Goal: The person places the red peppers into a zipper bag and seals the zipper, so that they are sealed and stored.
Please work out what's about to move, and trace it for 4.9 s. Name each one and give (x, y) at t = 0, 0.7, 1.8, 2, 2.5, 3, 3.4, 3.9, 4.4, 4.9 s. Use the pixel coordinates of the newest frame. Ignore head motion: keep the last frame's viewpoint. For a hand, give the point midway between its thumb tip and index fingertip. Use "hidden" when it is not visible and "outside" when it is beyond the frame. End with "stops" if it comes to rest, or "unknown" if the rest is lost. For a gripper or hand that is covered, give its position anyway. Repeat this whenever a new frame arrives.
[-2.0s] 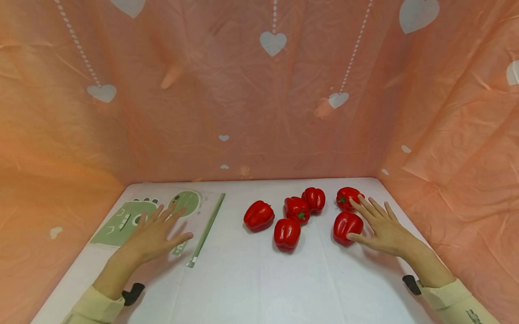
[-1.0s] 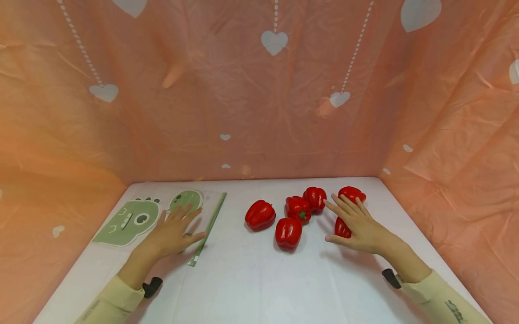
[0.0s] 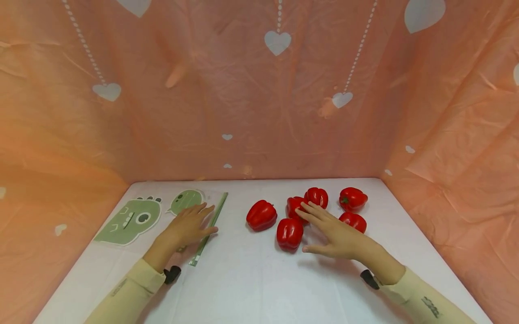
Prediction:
red bell pepper: (289, 233) (289, 233) (289, 235) (290, 235) (290, 236) (289, 236) (280, 235) (255, 220) (234, 208) (227, 207)
right hand: (297, 231) (287, 236) (295, 234) (295, 234) (295, 236) (292, 237) (284, 236) (259, 222) (237, 211) (229, 210)

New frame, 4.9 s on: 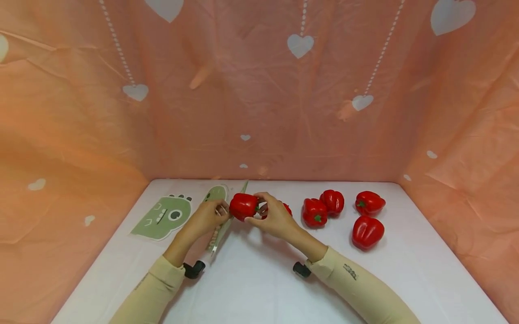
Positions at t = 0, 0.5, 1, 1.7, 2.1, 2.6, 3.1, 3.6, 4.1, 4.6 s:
red bell pepper: (244, 206) (245, 210) (241, 212) (235, 217) (233, 217) (231, 218) (229, 216) (227, 220) stops
left hand: (228, 216) (224, 208) stops
right hand: (246, 208) (247, 211) (242, 213) (233, 217) (232, 217) (229, 218) (228, 215) (231, 214) (249, 209) (266, 206)

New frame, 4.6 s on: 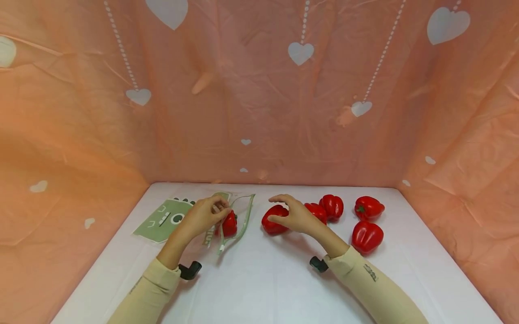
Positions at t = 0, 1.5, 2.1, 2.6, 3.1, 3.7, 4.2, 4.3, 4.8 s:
red bell pepper: (277, 220) (276, 221) (273, 223) (260, 223) (252, 225) (248, 227) (245, 225) (244, 224) (241, 223)
right hand: (266, 210) (280, 219) (278, 223) (265, 223) (256, 224) (254, 226) (252, 225) stops

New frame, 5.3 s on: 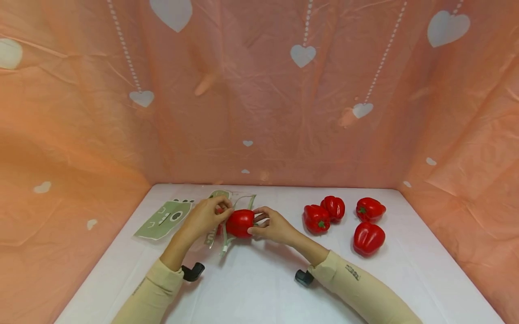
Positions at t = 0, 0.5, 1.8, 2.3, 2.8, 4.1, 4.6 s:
red bell pepper: (241, 223) (237, 222) (232, 223) (229, 224) (229, 225) stops
right hand: (248, 222) (243, 221) (237, 222) (235, 223) (234, 223) (230, 228) (239, 227)

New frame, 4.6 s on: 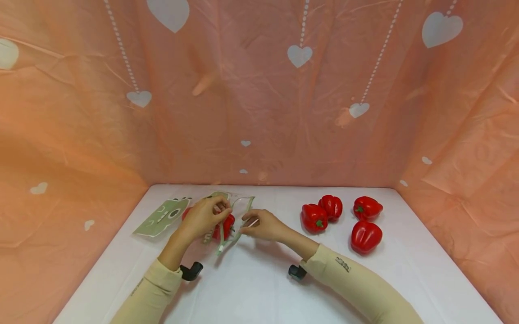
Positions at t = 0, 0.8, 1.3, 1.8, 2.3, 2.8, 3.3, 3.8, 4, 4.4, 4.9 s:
red bell pepper: (314, 218) (314, 218) (314, 218) (314, 218) (314, 219) (315, 219) (298, 216) (281, 219) (273, 222) (261, 228) (250, 229)
right hand: (237, 227) (272, 219) (290, 215) (305, 213) (316, 216) (317, 221) (302, 218) (285, 222) (277, 224) (266, 229) (255, 229)

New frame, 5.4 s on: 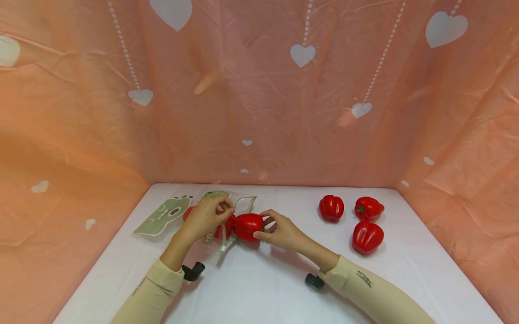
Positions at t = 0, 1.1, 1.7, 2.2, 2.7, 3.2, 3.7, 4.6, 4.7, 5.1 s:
red bell pepper: (248, 227) (241, 228) (237, 226) (234, 226) (232, 226) (229, 226) (228, 226) (222, 228) stops
right hand: (253, 227) (248, 228) (243, 227) (240, 226) (236, 225) (233, 224) (234, 225) (229, 228) (230, 228) (243, 226)

